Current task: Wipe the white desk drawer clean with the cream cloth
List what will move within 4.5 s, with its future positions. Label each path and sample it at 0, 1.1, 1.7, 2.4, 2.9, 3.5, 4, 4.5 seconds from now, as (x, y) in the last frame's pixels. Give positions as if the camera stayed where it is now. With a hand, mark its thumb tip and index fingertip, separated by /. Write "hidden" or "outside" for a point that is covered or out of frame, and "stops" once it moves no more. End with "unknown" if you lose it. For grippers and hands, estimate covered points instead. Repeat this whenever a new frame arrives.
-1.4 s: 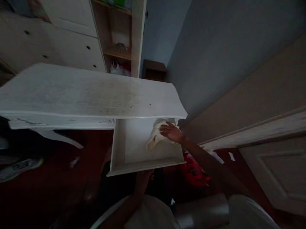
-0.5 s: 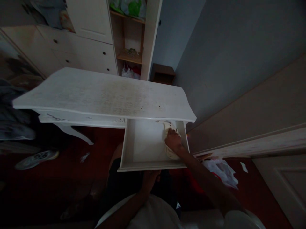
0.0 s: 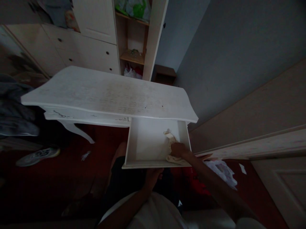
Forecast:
cream cloth: (172, 148) (140, 145) (155, 132) (161, 139) (169, 138) (167, 152) (140, 148) (139, 145)
right hand: (172, 153)/(172, 151) (136, 137)/(134, 131) (160, 123)/(158, 121) (158, 135)/(158, 124) (167, 130)/(176, 123) (164, 152)/(174, 142) (137, 155)/(142, 141) (133, 149)/(132, 137)

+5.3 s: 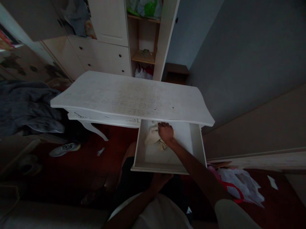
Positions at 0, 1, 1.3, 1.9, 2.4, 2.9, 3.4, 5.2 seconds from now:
cream cloth: (157, 136) (173, 150) (183, 131) (171, 108) (176, 107) (176, 107) (176, 107) hidden
white desk drawer: (170, 148) (169, 146) (169, 147) (168, 145) (169, 145) (170, 140) (167, 131) (168, 127)
left hand: (174, 174)/(169, 177) (173, 172)/(169, 175) (173, 171)/(170, 174) (164, 170)/(166, 172) (168, 168)/(170, 171) (169, 156)/(171, 160) (166, 136)/(169, 138) (141, 107)/(142, 107)
right hand: (161, 128)/(159, 125) (180, 155)/(179, 142) (188, 131)/(185, 121) (172, 108)/(170, 98) (185, 118)/(190, 104) (185, 118)/(190, 108) (185, 119)/(191, 107) unknown

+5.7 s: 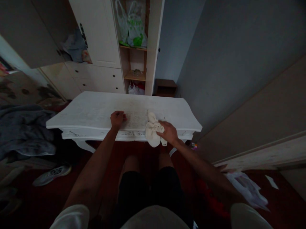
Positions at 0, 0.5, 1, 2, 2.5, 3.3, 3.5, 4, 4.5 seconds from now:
cream cloth: (154, 130) (138, 138) (145, 141) (172, 139) (145, 140) (184, 134) (181, 114) (152, 113) (158, 112)
right hand: (157, 132)/(157, 122) (146, 142)/(139, 134) (152, 144)/(151, 134) (173, 137)/(178, 133) (149, 139)/(153, 133) (186, 137)/(193, 133) (184, 115)/(192, 107) (156, 118)/(158, 108) (173, 139)/(170, 141)

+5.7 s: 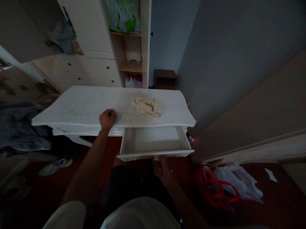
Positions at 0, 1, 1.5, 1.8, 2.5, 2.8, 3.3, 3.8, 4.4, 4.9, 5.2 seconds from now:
cream cloth: (148, 107) (148, 107) (148, 107) (148, 107) (150, 108) (147, 116) (136, 141) (139, 139) (139, 137) (150, 137) (166, 136)
white desk drawer: (155, 143) (153, 151) (155, 151) (154, 152) (154, 152) (155, 152) (156, 153) (156, 151) (159, 152) (155, 152) (151, 154)
right hand: (158, 158)/(154, 164) (155, 174)/(154, 182) (157, 173)/(155, 183) (154, 175)/(154, 186) (151, 170)/(150, 179) (153, 174)/(153, 185) (157, 176)/(152, 183) (158, 176)/(152, 181) (159, 176)/(153, 182) (156, 175)/(155, 187) (156, 176)/(154, 186)

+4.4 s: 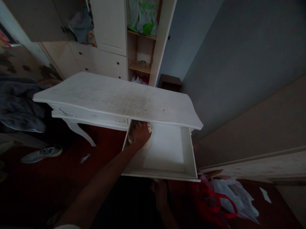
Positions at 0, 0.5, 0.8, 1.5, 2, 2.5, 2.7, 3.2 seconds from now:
cream cloth: (143, 132) (155, 134) (171, 136) (168, 154) stops
white desk drawer: (161, 151) (156, 151) (152, 152) (152, 149) stops
left hand: (150, 130)/(144, 124) (167, 132)/(162, 125) (180, 134)/(179, 127) (182, 164)/(183, 159) (180, 169)/(182, 169) (182, 170)/(180, 169) (181, 168)/(181, 168) (174, 163)/(185, 160)

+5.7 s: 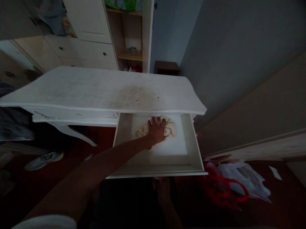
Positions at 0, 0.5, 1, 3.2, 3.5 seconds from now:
cream cloth: (157, 129) (170, 128) (169, 145) (184, 137) (188, 145)
left hand: (166, 136)/(162, 120) (179, 134)/(183, 124) (182, 160)/(187, 162) (187, 126)/(184, 117) (194, 146)/(188, 131)

